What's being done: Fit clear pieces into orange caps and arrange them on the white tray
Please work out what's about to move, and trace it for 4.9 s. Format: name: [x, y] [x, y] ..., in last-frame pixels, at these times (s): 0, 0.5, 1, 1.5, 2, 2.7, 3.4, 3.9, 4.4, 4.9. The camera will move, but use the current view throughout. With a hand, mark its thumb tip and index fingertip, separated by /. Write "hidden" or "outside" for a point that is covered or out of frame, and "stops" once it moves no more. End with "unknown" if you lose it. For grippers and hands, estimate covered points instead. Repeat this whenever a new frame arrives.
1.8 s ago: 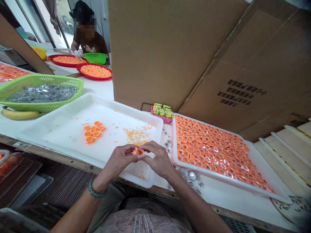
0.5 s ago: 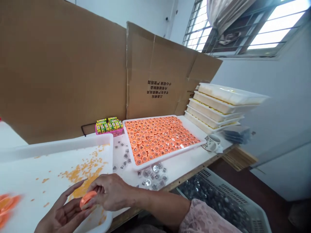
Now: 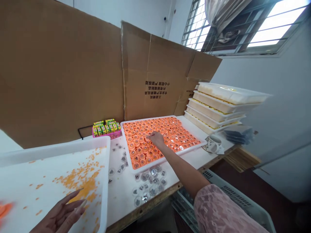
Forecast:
orange cap: hidden hidden hidden outside [41, 203] [43, 217] [31, 223] [55, 209] [57, 207] [58, 207]
right hand: [147, 135]/[151, 138] [147, 132]/[149, 138] [117, 200]/[110, 199] [122, 200]/[112, 199] [121, 199]/[112, 199] outside/[49, 206] [61, 220]/[57, 202] [123, 184]/[116, 179] [120, 181]/[117, 183] [125, 187]/[121, 184]

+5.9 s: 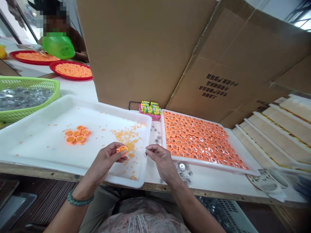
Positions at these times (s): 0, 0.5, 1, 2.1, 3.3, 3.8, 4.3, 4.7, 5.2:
orange cap: [123, 150] [123, 151] [122, 150] [122, 153] [129, 151] [176, 135] [195, 136] hidden hidden
clear round plastic piece: [147, 152] [132, 146] [131, 149] [123, 153] hidden hidden hidden hidden hidden
right hand: [148, 152]/[147, 148] [134, 145]/[134, 141] [133, 147]/[134, 143] [123, 152]/[125, 149] [126, 154]/[132, 143] [178, 134]/[177, 134] [193, 135]/[193, 136] [174, 146]/[173, 143] [169, 156]/[167, 154]

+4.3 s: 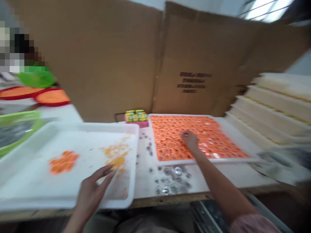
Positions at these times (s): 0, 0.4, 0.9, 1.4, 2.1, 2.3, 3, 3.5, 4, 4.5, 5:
orange cap: hidden hidden [64, 173] [81, 168] [93, 177] [94, 175] [101, 172] [103, 171] [103, 172] [101, 172] [100, 169]
left hand: [113, 175]/[112, 169] [74, 164]/[72, 160] [62, 174]/[63, 168] [81, 170]/[79, 167] [99, 176]/[96, 171] [98, 176]/[95, 171] [107, 173]/[105, 167] [109, 175]/[106, 168] [109, 176]/[104, 168] [108, 177]/[105, 168] [104, 172]/[104, 165]
right hand: [181, 134]/[182, 135] [160, 152]/[159, 149] [156, 164]/[154, 162] [131, 168]/[126, 165] [92, 171]/[98, 173] [95, 164]/[98, 169] [100, 166]/[104, 168] [106, 165]/[106, 165] [106, 167]/[105, 166] [109, 165]/[106, 164] [118, 161]/[110, 158]

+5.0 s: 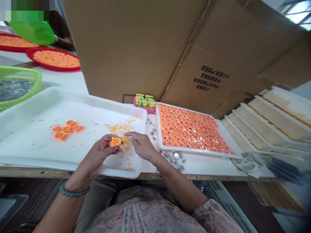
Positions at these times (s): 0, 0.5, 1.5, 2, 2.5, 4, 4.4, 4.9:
clear round plastic piece: hidden hidden [142, 140] [129, 145] [137, 140] [132, 145] [129, 147] [126, 147]
left hand: [121, 146]/[118, 139] [123, 141]/[122, 138] [125, 146]/[124, 140] [124, 151]/[123, 142] stops
right hand: [132, 138]/[125, 134] [157, 158]/[151, 151] [142, 144]/[141, 137] [131, 145]/[136, 141] [136, 141]/[137, 137] [133, 144]/[132, 140] [132, 145]/[133, 142] [130, 146]/[132, 143]

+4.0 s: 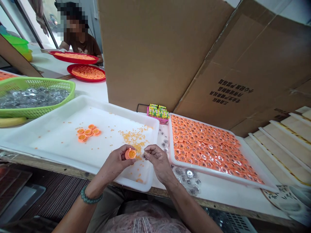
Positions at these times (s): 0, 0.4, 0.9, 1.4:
clear round plastic piece: [145, 155] [142, 157] [139, 156] [132, 153]
right hand: [146, 154]/[145, 150] [145, 156]/[146, 152] [142, 156]/[145, 153] [134, 153]/[133, 150]

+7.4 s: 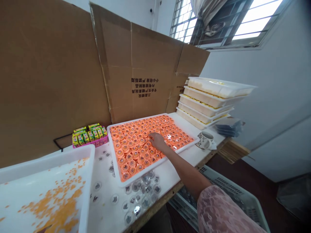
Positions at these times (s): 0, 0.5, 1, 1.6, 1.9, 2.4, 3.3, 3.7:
right hand: [149, 139]/[148, 135] [150, 139]/[145, 135] [135, 154]/[131, 152] outside outside outside [105, 197]/[101, 194] [112, 207]/[111, 208]

